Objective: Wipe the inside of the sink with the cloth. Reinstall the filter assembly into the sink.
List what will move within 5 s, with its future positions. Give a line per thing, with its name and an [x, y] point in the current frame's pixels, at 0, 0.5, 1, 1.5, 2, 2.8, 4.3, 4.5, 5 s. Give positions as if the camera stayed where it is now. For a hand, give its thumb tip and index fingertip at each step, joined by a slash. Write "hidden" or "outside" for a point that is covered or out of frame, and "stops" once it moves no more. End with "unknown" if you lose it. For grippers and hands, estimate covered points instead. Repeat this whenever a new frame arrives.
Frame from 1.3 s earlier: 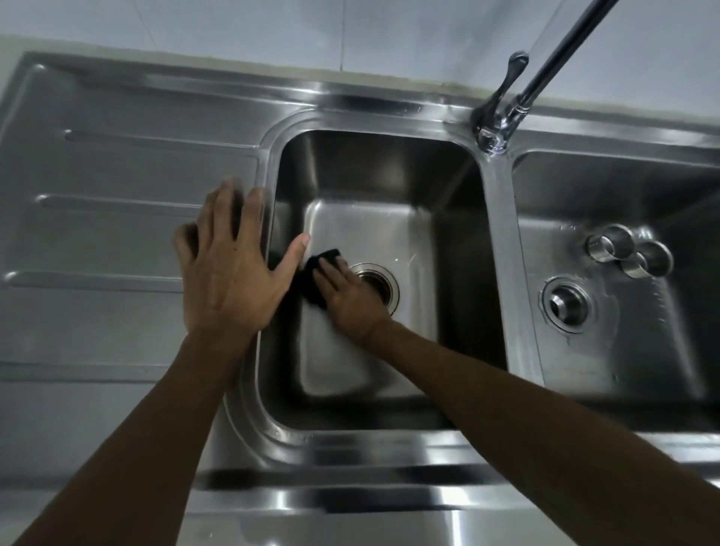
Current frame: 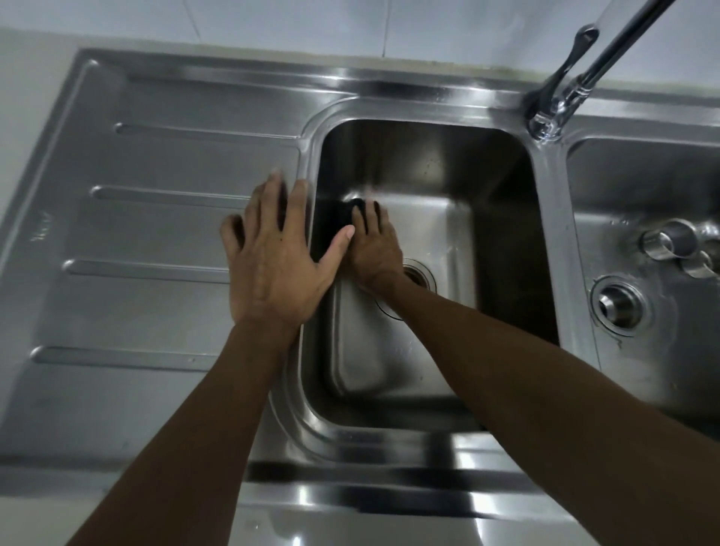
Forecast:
black cloth: [353, 213] [343, 352] [362, 379] [441, 290] outside outside outside hidden hidden
metal strainer basket: [669, 241] [669, 241] [669, 241] [669, 241] [669, 241] [669, 241] [657, 290] [613, 298] [609, 303]
left hand: [346, 227]/[300, 178] [352, 229]/[305, 182] [357, 241]/[315, 192] [462, 319]/[423, 273] outside outside [670, 321]/[620, 278] [653, 323]/[601, 282] [645, 322]/[596, 283]
right hand: [347, 244]/[359, 207] [363, 364]/[340, 331] [383, 394]/[363, 397] [504, 300]/[477, 292] outside outside [671, 315]/[677, 260] [630, 323]/[629, 272] [630, 326]/[627, 278]

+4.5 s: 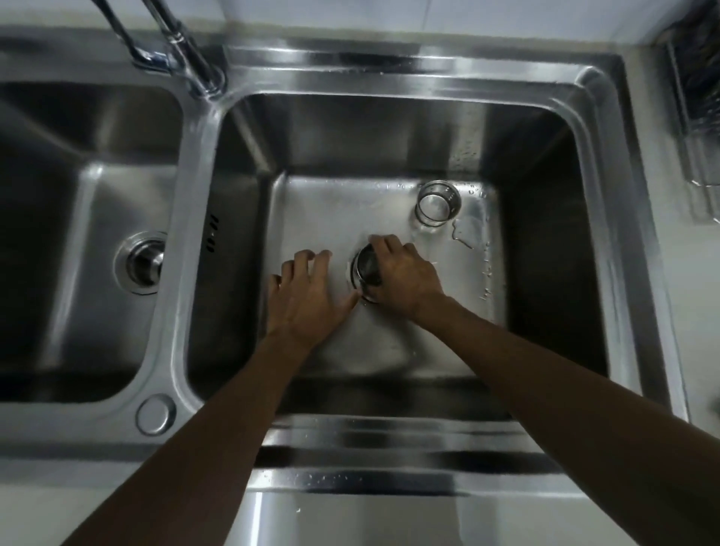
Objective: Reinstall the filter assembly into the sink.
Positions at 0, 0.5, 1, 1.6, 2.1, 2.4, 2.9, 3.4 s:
metal strainer basket: [369, 266] [375, 271] [382, 274] stops
metal strainer basket: [436, 204] [436, 204] [436, 204] [436, 203] [426, 196] [308, 184] [34, 242] [129, 261]
left hand: [360, 290]/[325, 249] [363, 289]/[331, 251] [377, 291]/[347, 249] [434, 260]/[395, 214] [382, 249]/[342, 191] [261, 217]/[185, 142] [21, 321]/outside [17, 313]/outside
right hand: [366, 290]/[374, 238] [376, 293]/[381, 245] [395, 260]/[406, 215] [418, 229]/[448, 183] [411, 228]/[436, 164] [292, 230]/[308, 138] [28, 289]/[17, 195] [121, 287]/[134, 229]

